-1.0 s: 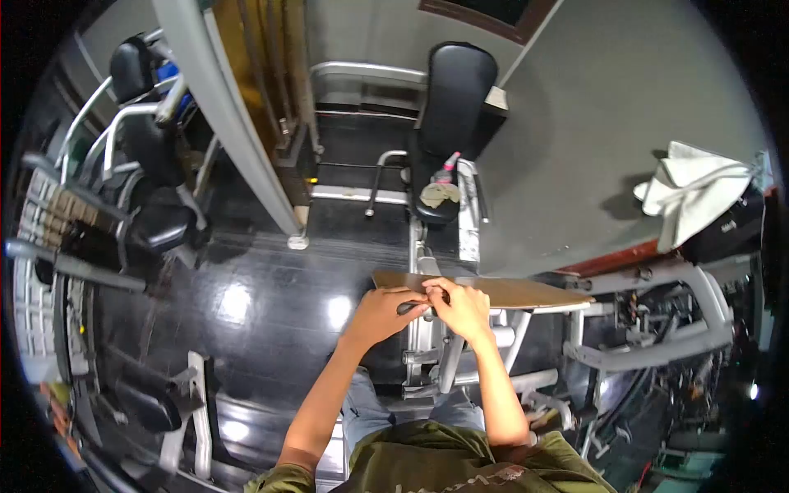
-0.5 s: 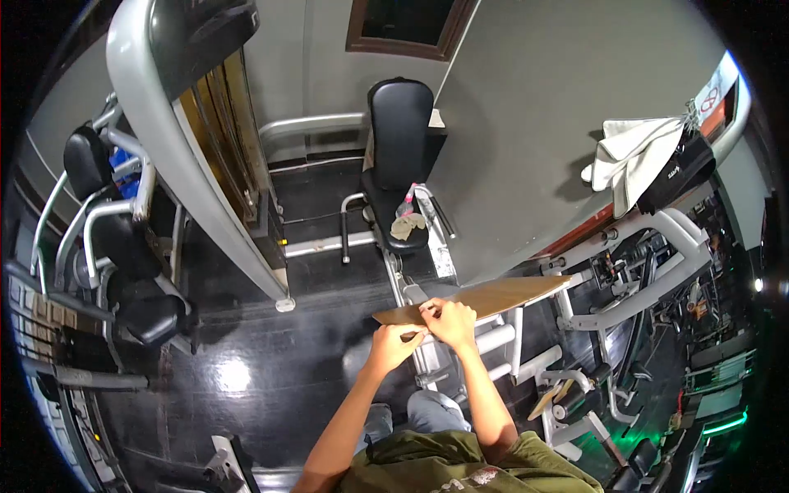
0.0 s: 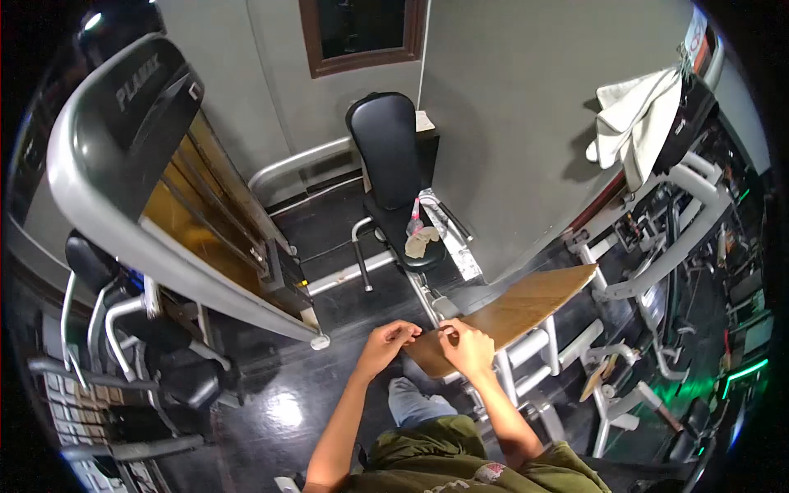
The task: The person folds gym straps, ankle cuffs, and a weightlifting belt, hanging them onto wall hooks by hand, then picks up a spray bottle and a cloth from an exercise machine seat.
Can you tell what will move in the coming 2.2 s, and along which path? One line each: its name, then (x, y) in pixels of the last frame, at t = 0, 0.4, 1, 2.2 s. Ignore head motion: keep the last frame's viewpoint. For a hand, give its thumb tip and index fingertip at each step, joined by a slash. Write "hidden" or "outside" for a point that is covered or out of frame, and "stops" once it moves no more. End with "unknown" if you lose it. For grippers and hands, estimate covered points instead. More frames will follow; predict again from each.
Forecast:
small dark handheld item: (450, 334) (414, 259) (430, 259) hidden
left hand: (410, 325)/(416, 328) (375, 257)/(382, 261) (402, 227)/(398, 216) (425, 207)/(423, 209)
right hand: (442, 331)/(444, 321) (403, 257)/(411, 244) (424, 251)/(430, 248) (438, 253)/(433, 251)

